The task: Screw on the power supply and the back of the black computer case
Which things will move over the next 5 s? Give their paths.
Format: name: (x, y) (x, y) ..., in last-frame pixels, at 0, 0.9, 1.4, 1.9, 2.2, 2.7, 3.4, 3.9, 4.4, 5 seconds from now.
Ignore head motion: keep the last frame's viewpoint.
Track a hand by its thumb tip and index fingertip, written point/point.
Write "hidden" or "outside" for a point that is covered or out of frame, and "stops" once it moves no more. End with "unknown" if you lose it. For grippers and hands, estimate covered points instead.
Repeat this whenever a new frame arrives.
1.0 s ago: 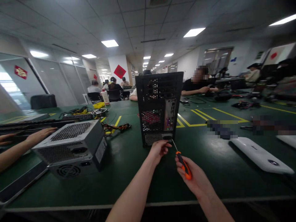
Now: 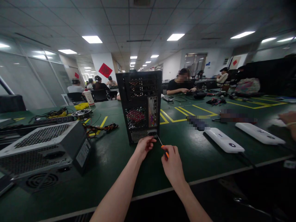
right hand: (164, 154)/(163, 149) (167, 150)/(167, 147) (168, 149)/(166, 147) (166, 150)/(168, 148) (165, 152)/(167, 149) (165, 152)/(168, 150) (165, 153)/(166, 148) (168, 151)/(168, 148) stops

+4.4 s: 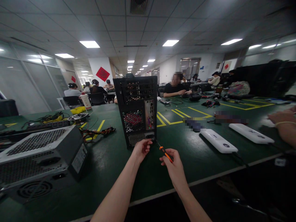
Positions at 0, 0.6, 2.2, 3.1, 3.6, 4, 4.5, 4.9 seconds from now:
right hand: (164, 155)/(166, 151) (163, 155)/(166, 151) (162, 154)/(165, 151) (165, 151)/(166, 151) (163, 152)/(166, 150) (160, 154)/(160, 149) (164, 155)/(162, 152) (164, 155)/(161, 153)

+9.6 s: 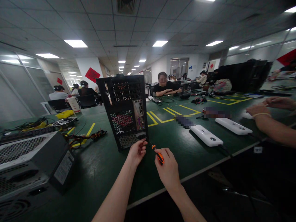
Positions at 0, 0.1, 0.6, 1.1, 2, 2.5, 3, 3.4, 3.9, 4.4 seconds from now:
right hand: (159, 156)/(155, 151) (159, 156)/(155, 152) (158, 156)/(155, 151) (157, 155)/(155, 151) (155, 153)/(155, 149) (153, 157)/(151, 154) (151, 157)/(151, 152) stops

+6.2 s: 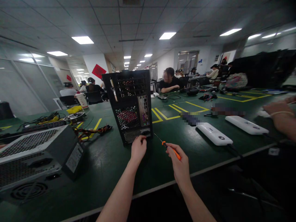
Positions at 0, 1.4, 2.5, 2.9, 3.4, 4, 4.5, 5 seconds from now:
orange and black screwdriver: (166, 146) (151, 156) (150, 157) (150, 158) (152, 157) (158, 148) (157, 147) (158, 144)
left hand: (145, 140)/(147, 138) (138, 135)/(139, 135) (141, 136)/(142, 137) (141, 136)/(142, 137) (143, 136)/(145, 137) (146, 138)/(147, 136) stops
right hand: (170, 148)/(167, 145) (153, 167)/(149, 158) (153, 168)/(149, 161) (153, 168)/(148, 161) (155, 167)/(150, 160) (160, 155)/(158, 149) (159, 154)/(156, 148) (161, 151)/(157, 145)

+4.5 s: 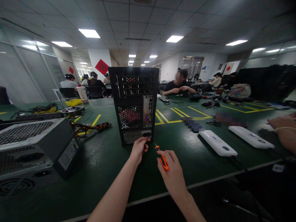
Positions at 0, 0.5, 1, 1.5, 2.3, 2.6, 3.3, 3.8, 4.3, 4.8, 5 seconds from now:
right hand: (161, 159)/(158, 153) (163, 156)/(159, 149) (161, 158)/(161, 149) (162, 157)/(161, 151) (165, 158)/(161, 152) (164, 157)/(160, 151) (164, 159)/(157, 159) (164, 158)/(158, 154) (164, 158)/(160, 149) (163, 159)/(159, 152) (163, 159)/(159, 152)

